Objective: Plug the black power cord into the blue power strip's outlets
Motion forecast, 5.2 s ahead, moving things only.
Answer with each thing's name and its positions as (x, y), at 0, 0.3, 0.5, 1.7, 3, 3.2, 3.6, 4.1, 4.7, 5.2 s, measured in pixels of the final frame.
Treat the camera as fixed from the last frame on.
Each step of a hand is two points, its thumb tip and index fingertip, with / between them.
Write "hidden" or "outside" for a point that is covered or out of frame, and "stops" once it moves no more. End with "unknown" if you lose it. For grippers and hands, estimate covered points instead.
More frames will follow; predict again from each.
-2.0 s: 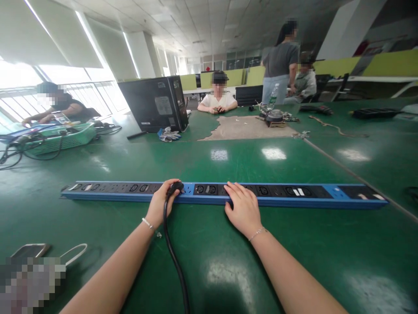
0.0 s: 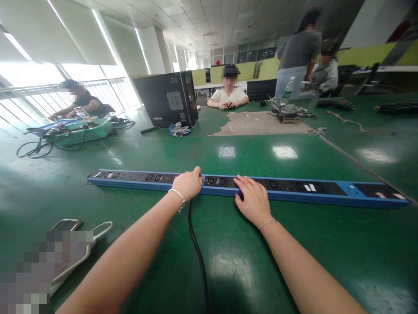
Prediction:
black power cord: (195, 240) (190, 227) (169, 231) (167, 243) (169, 244) (171, 243) (169, 241) (179, 236) (186, 234) (187, 236)
left hand: (201, 176)/(198, 176) (181, 156)/(178, 154) (164, 163)/(165, 161) (165, 173)/(164, 173) (171, 177)/(168, 174) (170, 176)/(167, 174) (168, 175)/(167, 174) (193, 171)/(192, 174) (197, 171)/(195, 173) (200, 174)/(199, 174)

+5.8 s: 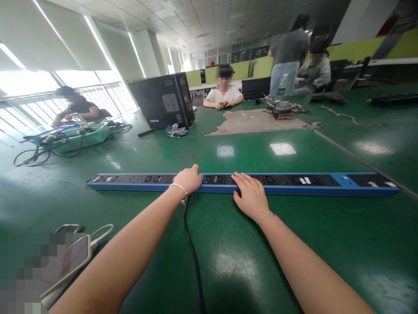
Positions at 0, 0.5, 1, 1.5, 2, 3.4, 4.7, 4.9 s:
black power cord: (188, 239) (189, 236) (206, 235) (216, 234) hidden (217, 237) (218, 231) (219, 231)
left hand: (199, 176)/(197, 175) (198, 173)/(195, 174) (220, 169)/(219, 172) (229, 172)/(229, 175) unknown
right hand: (237, 190)/(233, 177) (238, 191)/(239, 175) (238, 191)/(239, 175) (238, 191)/(238, 175) (238, 191)/(238, 175) (238, 191)/(238, 175) (230, 185)/(226, 175) (230, 183)/(226, 173)

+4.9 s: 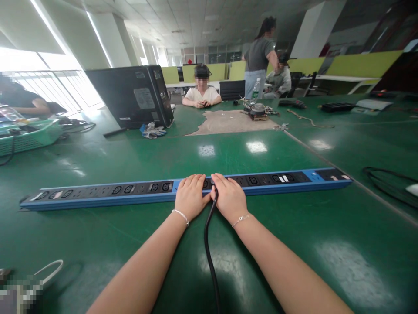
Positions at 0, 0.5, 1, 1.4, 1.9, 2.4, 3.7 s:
black power cord: (206, 242) (207, 240) (251, 236) (281, 239) (283, 239) (279, 240) (281, 244)
right hand: (215, 188)/(211, 177) (212, 184)/(216, 176) (250, 172)/(253, 166) (269, 174)/(269, 170) (265, 177)/(263, 171) (264, 182)/(264, 173) (268, 179)/(267, 176)

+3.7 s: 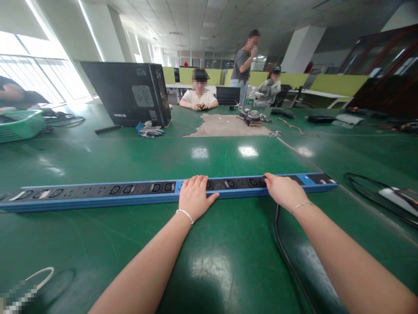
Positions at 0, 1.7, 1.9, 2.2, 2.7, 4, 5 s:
black power cord: (280, 242) (328, 242) (330, 245) (330, 245) (333, 247) (338, 247) (352, 249)
right hand: (267, 181)/(265, 178) (305, 176)/(305, 176) (302, 175)/(305, 175) (299, 174)/(303, 174) (298, 175)/(302, 175) (297, 176)/(300, 176) (313, 174)/(316, 178)

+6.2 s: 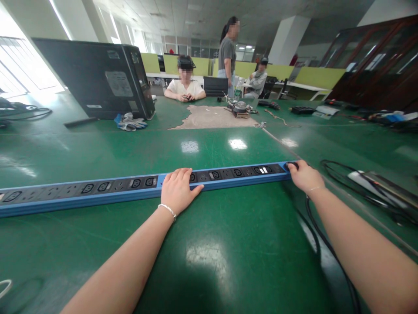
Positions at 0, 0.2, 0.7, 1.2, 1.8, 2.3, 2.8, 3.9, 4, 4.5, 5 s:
black power cord: (320, 233) (326, 231) (331, 226) (316, 232) (312, 231) (313, 232) (321, 234) (288, 239) (288, 240) (287, 240) (287, 244)
right hand: (289, 165)/(293, 167) (287, 164)/(291, 168) (296, 156)/(298, 162) (282, 162)/(284, 166) (279, 165)/(283, 169) (279, 165)/(283, 168) (288, 153)/(289, 159) (252, 164)/(255, 167) (251, 164)/(256, 167) (250, 165)/(255, 168) (249, 167)/(254, 170)

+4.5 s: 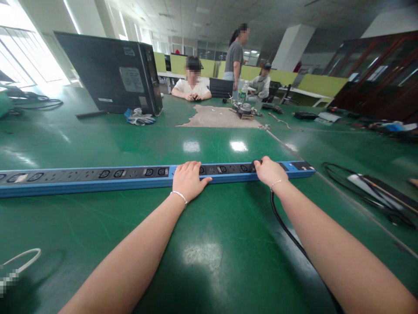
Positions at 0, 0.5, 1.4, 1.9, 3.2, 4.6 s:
black power cord: (289, 232) (289, 236) (290, 235) (270, 252) (252, 250) (237, 244)
left hand: (210, 177)/(202, 164) (210, 177)/(201, 164) (210, 177)/(201, 164) (210, 178)/(202, 163) (208, 177)/(202, 158) (222, 167)/(214, 164)
right hand: (256, 162)/(260, 165) (255, 164)/(259, 167) (255, 164)/(259, 167) (227, 160)/(227, 165) (209, 164)/(210, 162) (232, 168)/(226, 163)

